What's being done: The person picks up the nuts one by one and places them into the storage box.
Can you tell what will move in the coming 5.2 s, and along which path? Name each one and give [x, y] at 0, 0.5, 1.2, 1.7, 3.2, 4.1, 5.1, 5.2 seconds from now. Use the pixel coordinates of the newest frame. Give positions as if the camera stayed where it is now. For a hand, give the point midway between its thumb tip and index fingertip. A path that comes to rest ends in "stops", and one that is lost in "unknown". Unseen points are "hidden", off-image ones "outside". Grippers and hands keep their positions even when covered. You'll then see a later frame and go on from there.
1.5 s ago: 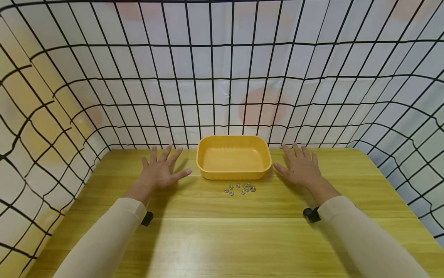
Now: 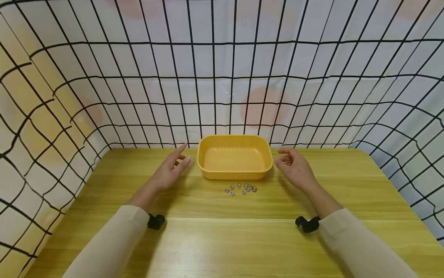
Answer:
large silver hex nut: [254, 189] [254, 189] [254, 189] [254, 189] [252, 190] [250, 185] [249, 169] [250, 165]
left hand: [192, 150] [197, 151] [201, 149] [199, 148] [206, 150] stops
right hand: [279, 154] [272, 167] [260, 188] [257, 190] [254, 193] [253, 187] [251, 171] [252, 168]

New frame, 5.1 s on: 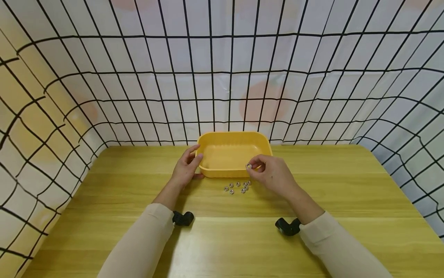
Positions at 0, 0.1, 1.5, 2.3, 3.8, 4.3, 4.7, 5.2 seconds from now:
large silver hex nut: [249, 167] [249, 163] [238, 155] [238, 156] [241, 162] stops
right hand: [251, 170] [251, 167] [240, 156] [240, 157] [245, 146] [250, 156] [249, 171] [249, 182]

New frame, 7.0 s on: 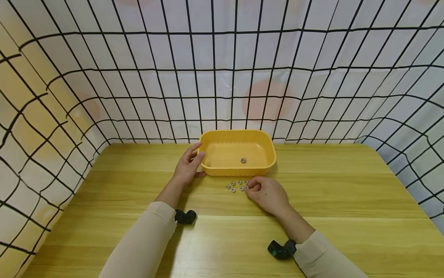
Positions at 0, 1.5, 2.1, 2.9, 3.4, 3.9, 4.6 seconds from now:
small silver hex nut: [246, 188] [244, 188] [243, 180] [240, 159] [237, 150] [237, 150] [238, 164]
right hand: [249, 190] [247, 190] [247, 184] [242, 161] [240, 153] stops

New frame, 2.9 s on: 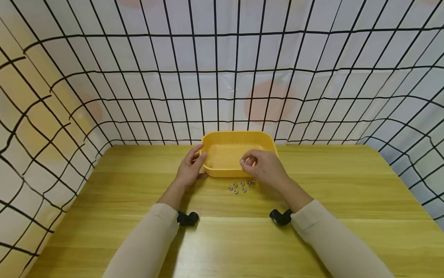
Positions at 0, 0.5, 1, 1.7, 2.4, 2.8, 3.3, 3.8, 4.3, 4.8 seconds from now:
small silver hex nut: [242, 161] [239, 151] [239, 151] [240, 166] stops
right hand: [244, 162] [242, 154] [242, 153] [242, 151] [242, 152] [240, 159] [249, 166] [253, 179] [256, 185] [256, 191]

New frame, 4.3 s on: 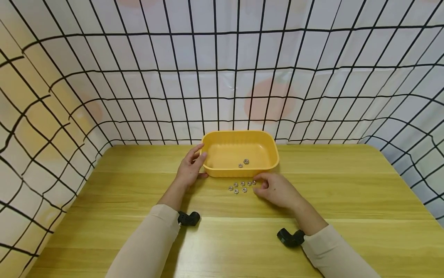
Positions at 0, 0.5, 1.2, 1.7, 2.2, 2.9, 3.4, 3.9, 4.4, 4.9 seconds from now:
small silver hex nut: [254, 182] [253, 188] [253, 186] [252, 182] [253, 174] [255, 152] [245, 154] [242, 155] [242, 160] [242, 160]
right hand: [256, 185] [256, 191] [256, 189] [255, 185] [255, 177] [257, 153] [248, 155] [243, 155] [244, 150] [249, 172]

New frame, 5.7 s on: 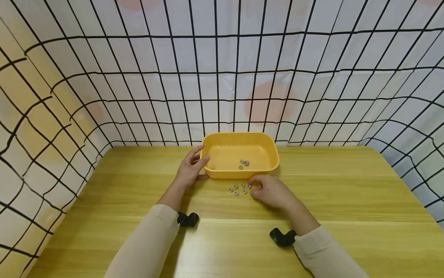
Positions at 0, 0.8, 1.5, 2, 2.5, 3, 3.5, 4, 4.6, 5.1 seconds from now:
small silver hex nut: [249, 185] [249, 193] [246, 192] [242, 192] [245, 182] [253, 161] [251, 153] [250, 147] [249, 146] [250, 158]
right hand: [251, 189] [252, 194] [249, 194] [245, 194] [247, 185] [254, 162] [253, 153] [252, 148] stops

